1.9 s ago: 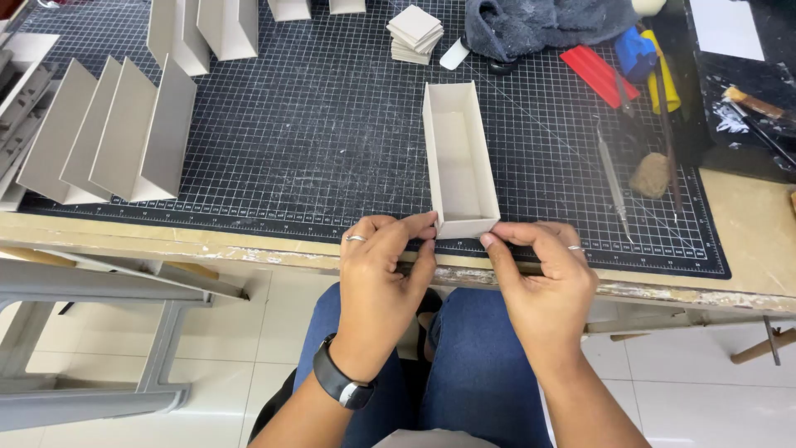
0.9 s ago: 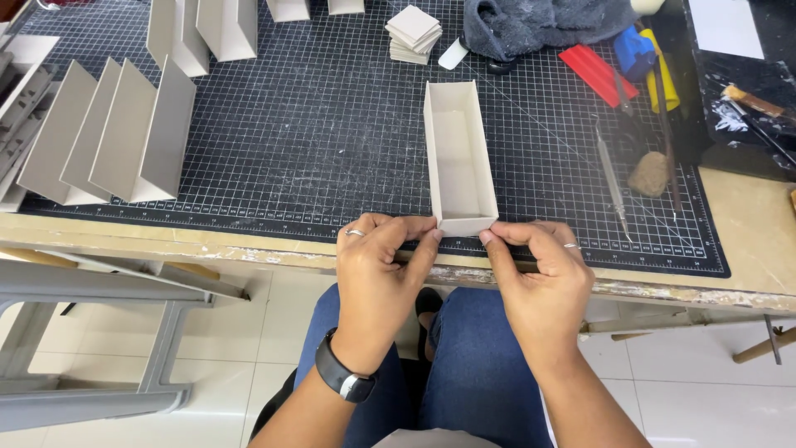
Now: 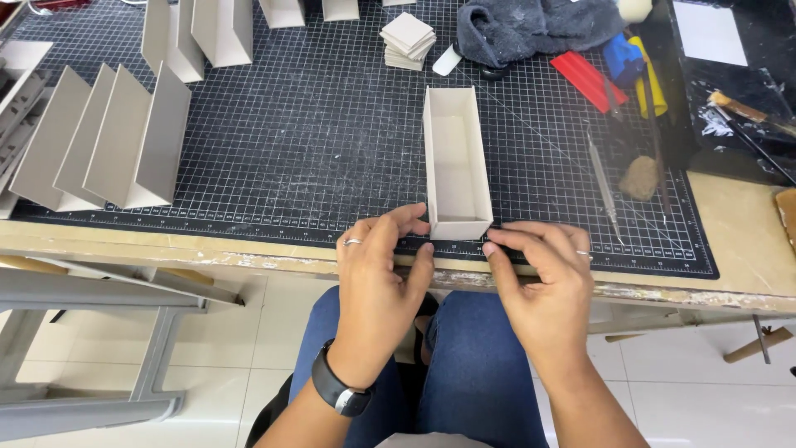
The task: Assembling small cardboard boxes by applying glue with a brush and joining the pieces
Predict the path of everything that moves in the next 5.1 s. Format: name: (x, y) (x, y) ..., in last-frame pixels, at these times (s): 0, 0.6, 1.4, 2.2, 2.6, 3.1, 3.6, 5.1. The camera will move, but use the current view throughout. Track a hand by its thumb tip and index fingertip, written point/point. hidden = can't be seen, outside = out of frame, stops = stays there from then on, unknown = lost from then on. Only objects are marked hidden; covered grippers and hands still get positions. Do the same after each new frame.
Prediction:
open grey cardboard box: (458, 164) (457, 166) (460, 163) (461, 162) (458, 159) (456, 158) (469, 162) (501, 205)
thin black glue brush: (755, 143) (755, 143) (755, 143) (755, 143) (755, 143) (755, 143) (755, 143) outside
left hand: (425, 250)/(423, 215) (443, 249)/(447, 195) (444, 236)/(485, 168) (452, 236)/(486, 155) (458, 237)/(490, 156) (455, 234)/(489, 154) (516, 192)/(457, 79) (470, 143)/(462, 90)
right hand: (490, 243)/(491, 234) (481, 248)/(477, 240) (466, 249)/(464, 243) (465, 247)/(463, 242) (470, 240)/(473, 236) (467, 241)/(471, 234) (491, 257)/(495, 241) outside

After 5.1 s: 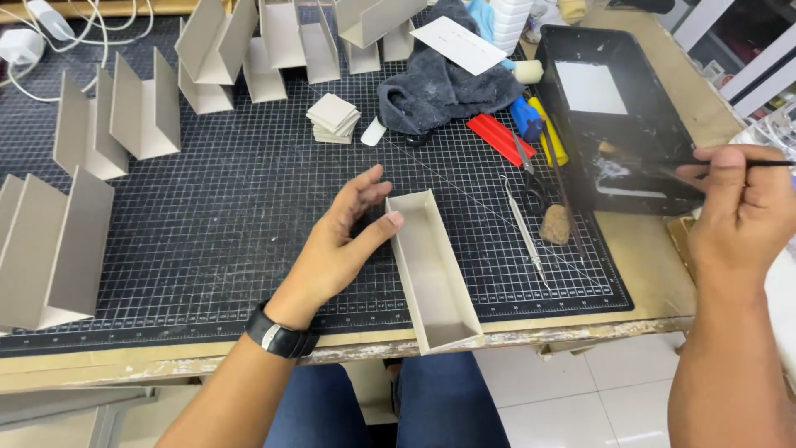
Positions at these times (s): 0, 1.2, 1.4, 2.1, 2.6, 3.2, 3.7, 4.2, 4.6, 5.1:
thin black glue brush: (721, 162) (706, 167) (704, 167) (465, 221) (476, 224) (488, 225) (748, 160) (716, 151) (714, 166) (506, 237)
left hand: (393, 220)/(382, 168) (398, 221)/(401, 174) (397, 221)/(403, 177) (404, 217)/(410, 188) (403, 216)/(410, 189) (405, 214)/(412, 188) (408, 218)/(418, 193) (411, 220)/(424, 192) (408, 217)/(421, 190) (412, 226)/(422, 192)
right hand: (733, 148)/(716, 157) (729, 150)/(700, 161) (733, 154)/(698, 166) (464, 221)/(459, 217) (475, 225)/(465, 222) (491, 227)/(480, 222) (768, 132)/(731, 157) (731, 135)/(703, 154) (740, 148)/(710, 166) (507, 239)/(497, 236)

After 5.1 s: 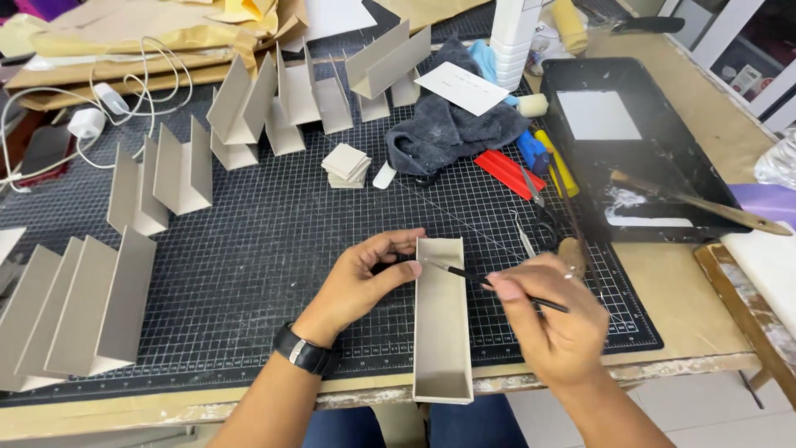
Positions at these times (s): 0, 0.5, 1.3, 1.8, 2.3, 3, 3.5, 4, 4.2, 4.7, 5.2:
thin black glue brush: (495, 285) (480, 279) (476, 275) (472, 278) (478, 275) (488, 281) (738, 249) (742, 203) (710, 207) (577, 269) (486, 273)
right hand: (504, 283)/(495, 279) (483, 277)/(479, 273) (473, 278)/(473, 266) (471, 280)/(469, 272) (480, 280)/(479, 269) (492, 276)/(488, 272) outside/(741, 245) (778, 185)/(744, 200) (733, 193)/(697, 202) (604, 268)/(591, 266) (489, 268)/(481, 269)

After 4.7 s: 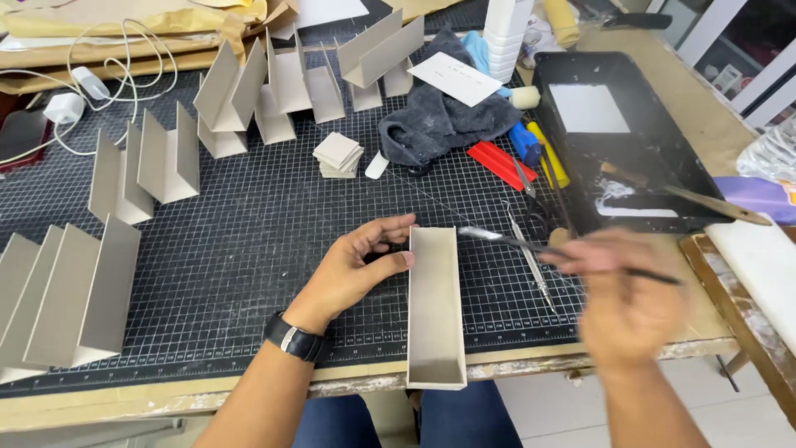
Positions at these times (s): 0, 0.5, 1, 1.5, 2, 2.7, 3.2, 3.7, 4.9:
thin black glue brush: (570, 255) (480, 260) (469, 264) (466, 265) (478, 264) (482, 266) (474, 267) (470, 265) (685, 190)
right hand: (596, 254)/(583, 252) (483, 254)/(474, 257) (466, 262)/(461, 262) (467, 265)/(459, 264) (484, 263)/(473, 263) (491, 266)/(482, 267) (474, 267)/(469, 271) (470, 262)/(462, 263) (717, 175)/(689, 189)

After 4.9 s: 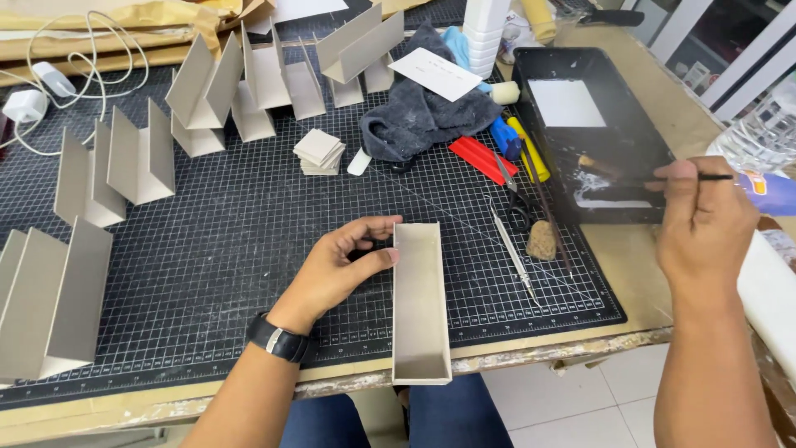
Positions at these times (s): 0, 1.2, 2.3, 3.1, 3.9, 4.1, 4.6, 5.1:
thin black glue brush: (659, 179) (464, 249) (676, 169) (655, 171) (437, 263) (436, 266) (442, 258) (443, 260)
left hand: (394, 255)/(402, 222) (399, 257)/(403, 221) (385, 263)/(380, 215) (405, 340)/(414, 309) (426, 354)/(426, 316) stops
right hand: (689, 164)/(663, 178) (471, 249)/(457, 246) (710, 140)/(687, 162) (679, 154)/(662, 164) (442, 270)/(431, 267) (436, 276)/(427, 271) (441, 260)/(436, 259) (444, 263)/(436, 261)

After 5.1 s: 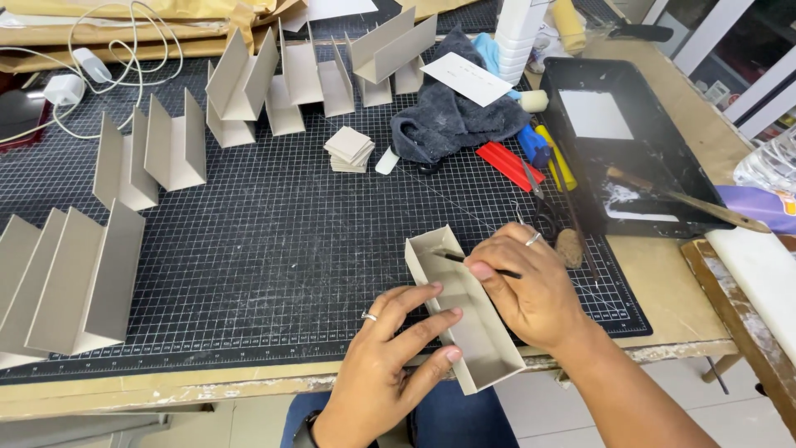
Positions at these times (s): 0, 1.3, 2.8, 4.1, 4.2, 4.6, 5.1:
open grey cardboard box: (463, 309) (476, 304) (483, 308) (466, 304) stops
thin black glue brush: (478, 264) (700, 216) (526, 292) (469, 293) (477, 291) (479, 301) (473, 299)
left hand: (456, 351)/(459, 315) (505, 346)/(483, 316) (443, 303)/(404, 244) (399, 317)/(427, 231) stops
right hand: (480, 267)/(470, 264) (736, 210)/(682, 207) (527, 298)/(522, 281) (459, 304)/(461, 292) (472, 302)/(473, 286) (470, 316)/(472, 303) (467, 310)/(468, 295)

